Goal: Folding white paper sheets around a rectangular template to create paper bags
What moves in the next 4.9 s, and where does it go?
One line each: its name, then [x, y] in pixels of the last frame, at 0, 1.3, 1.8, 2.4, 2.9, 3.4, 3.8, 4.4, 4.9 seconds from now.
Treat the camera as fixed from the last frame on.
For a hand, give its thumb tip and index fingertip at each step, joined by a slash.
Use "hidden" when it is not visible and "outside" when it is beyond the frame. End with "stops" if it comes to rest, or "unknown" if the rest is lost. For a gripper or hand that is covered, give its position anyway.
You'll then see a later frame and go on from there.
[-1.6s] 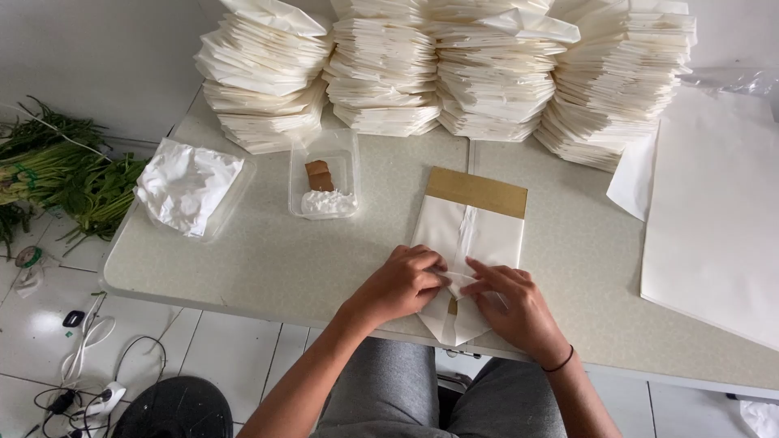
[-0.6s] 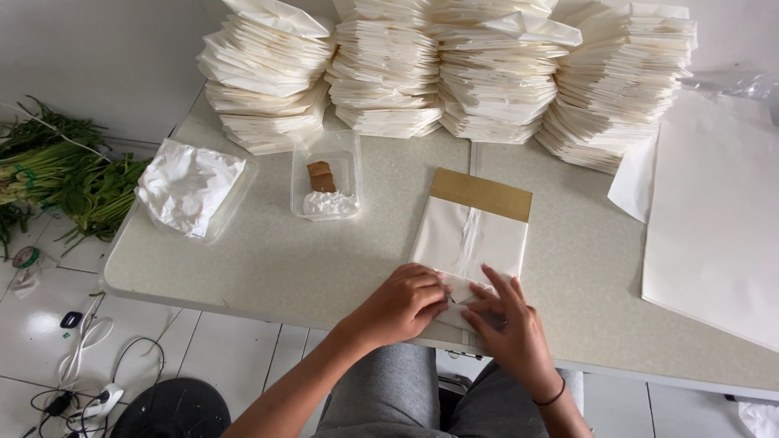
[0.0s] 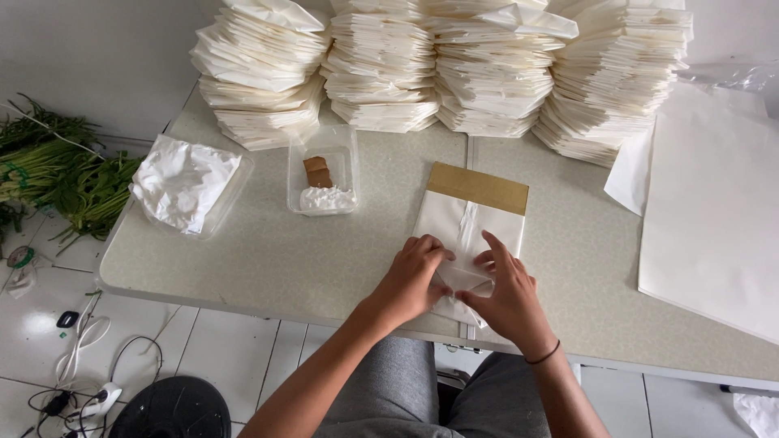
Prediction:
gold cardboard template: [477, 190] [477, 190] [477, 190] [466, 178] [404, 184] [432, 185] [426, 136] [419, 141] [431, 148]
folded white paper bag: [466, 254] [467, 251] [464, 252] [468, 253] [452, 240] [503, 233] [511, 164] [487, 165] [519, 167]
left hand: [447, 289]/[452, 261] [436, 332]/[433, 288] [435, 340]/[420, 288] [451, 355]/[437, 303] [473, 379]/[461, 320] [423, 248]/[414, 253] [428, 157]/[415, 148] [423, 155]/[416, 166] [407, 151]/[402, 158]
right hand: [457, 298]/[483, 236] [427, 354]/[472, 295] [471, 338]/[516, 292] [451, 341]/[491, 294] [502, 284]/[540, 257] [560, 275]/[592, 251] [576, 189]/[600, 163] [551, 183]/[575, 165] [582, 177]/[608, 167]

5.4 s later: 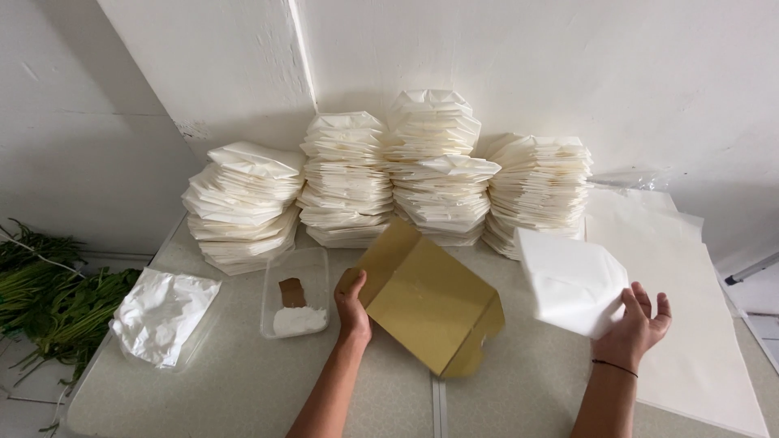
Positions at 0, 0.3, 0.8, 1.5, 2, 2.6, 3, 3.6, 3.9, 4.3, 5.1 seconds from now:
gold cardboard template: [426, 298] [442, 329] [444, 322] [456, 310] [450, 311] [443, 312] [437, 335] [435, 337] [432, 340] stops
folded white paper bag: [572, 285] [550, 289] [346, 206] [260, 150] [242, 161] [257, 154] stops
left hand: [363, 271]/[363, 285] [389, 275]/[391, 271] [395, 277]/[395, 267] [395, 329]/[393, 328] unknown
right hand: [627, 294]/[661, 296] [599, 301]/[614, 267] [394, 173]/[410, 139] [247, 175]/[239, 154] [245, 178]/[238, 155] [473, 298]/[497, 256] [463, 430]/[501, 365] [468, 416]/[502, 364] [463, 420]/[502, 366] [575, 343]/[635, 319] [671, 337]/[742, 339]

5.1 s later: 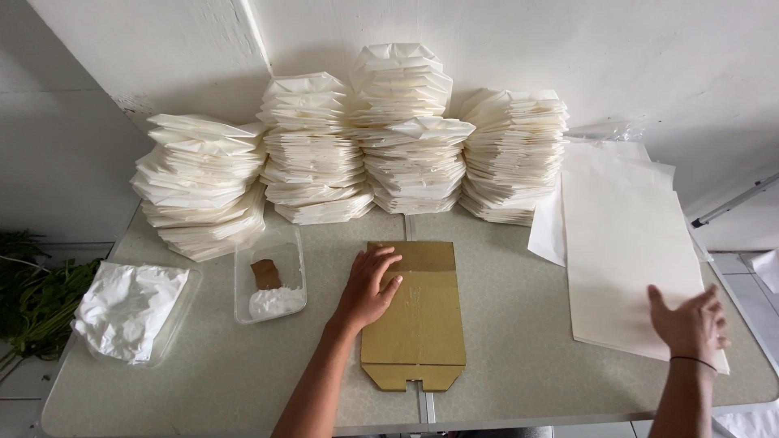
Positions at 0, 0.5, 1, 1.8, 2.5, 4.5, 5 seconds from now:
left hand: [398, 277]/[400, 259] [399, 277]/[400, 260] [399, 278]/[400, 260] [399, 277]/[400, 260] [399, 276]/[400, 260] [377, 375]/[385, 359] [353, 364]/[363, 356]
right hand: [643, 290]/[709, 286] [654, 292]/[712, 290] [652, 290]/[719, 278] [649, 289]/[709, 281] [710, 327]/[724, 327] unknown

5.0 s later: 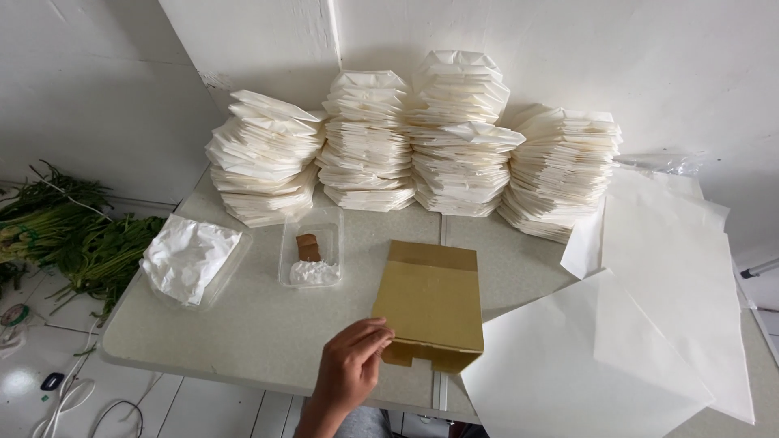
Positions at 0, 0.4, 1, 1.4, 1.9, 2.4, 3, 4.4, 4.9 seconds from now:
gold cardboard template: [428, 303] [434, 289] [453, 296] [453, 295] [457, 296] [447, 292] stops
left hand: [383, 340]/[393, 335] [383, 325]/[390, 319] [414, 338]/[426, 334] [409, 342]/[397, 312] [420, 356]/[407, 314] [414, 348]/[399, 317] [415, 357]/[394, 319] [409, 351]/[395, 315] [411, 349]/[397, 316]

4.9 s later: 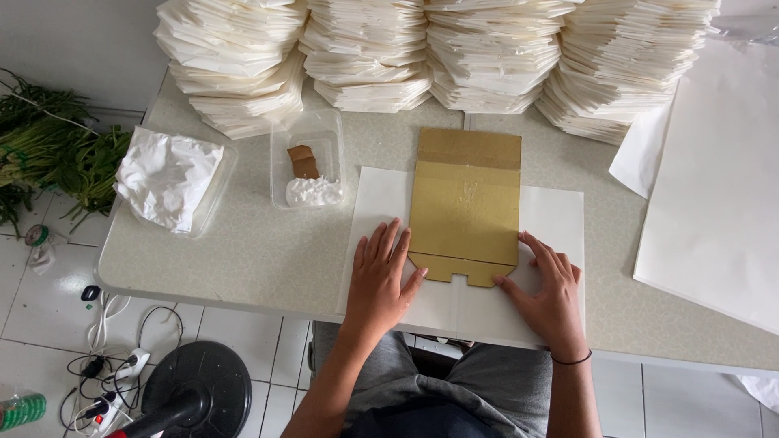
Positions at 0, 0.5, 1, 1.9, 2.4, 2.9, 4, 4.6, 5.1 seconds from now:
left hand: [426, 270]/[410, 234] [426, 271]/[409, 234] [426, 269]/[409, 230] [369, 283]/[371, 281] [382, 279]/[378, 261] [421, 271]/[408, 242] [413, 272]/[409, 260] [415, 277]/[410, 259] [415, 280]/[411, 259]
right hand: [492, 278]/[521, 234] [493, 278]/[522, 234] [498, 279]/[521, 236] [542, 296]/[567, 271] [525, 309]/[550, 273] [498, 293]/[524, 252] [497, 297]/[521, 260] stops

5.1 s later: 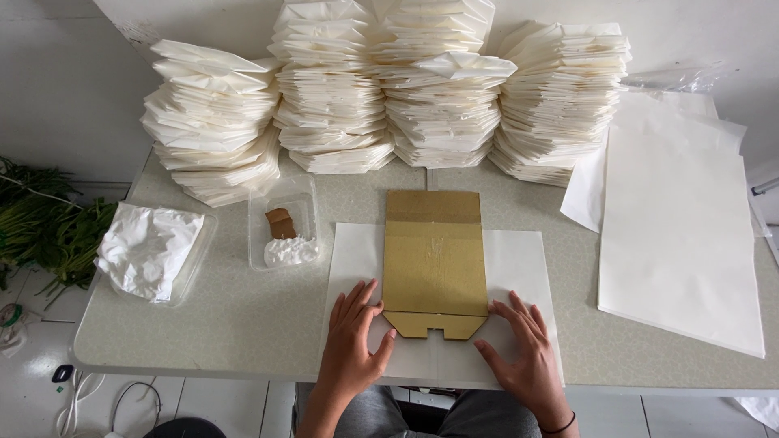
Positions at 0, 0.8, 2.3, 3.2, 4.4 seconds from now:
left hand: [391, 330]/[386, 310] [390, 329]/[385, 311] [393, 327]/[384, 315] [393, 326]/[383, 315] [388, 327]/[371, 288]
right hand: [477, 344]/[491, 308] [478, 340]/[491, 311] [482, 339]/[493, 309] [480, 337]/[494, 307] [342, 280]/[333, 257]

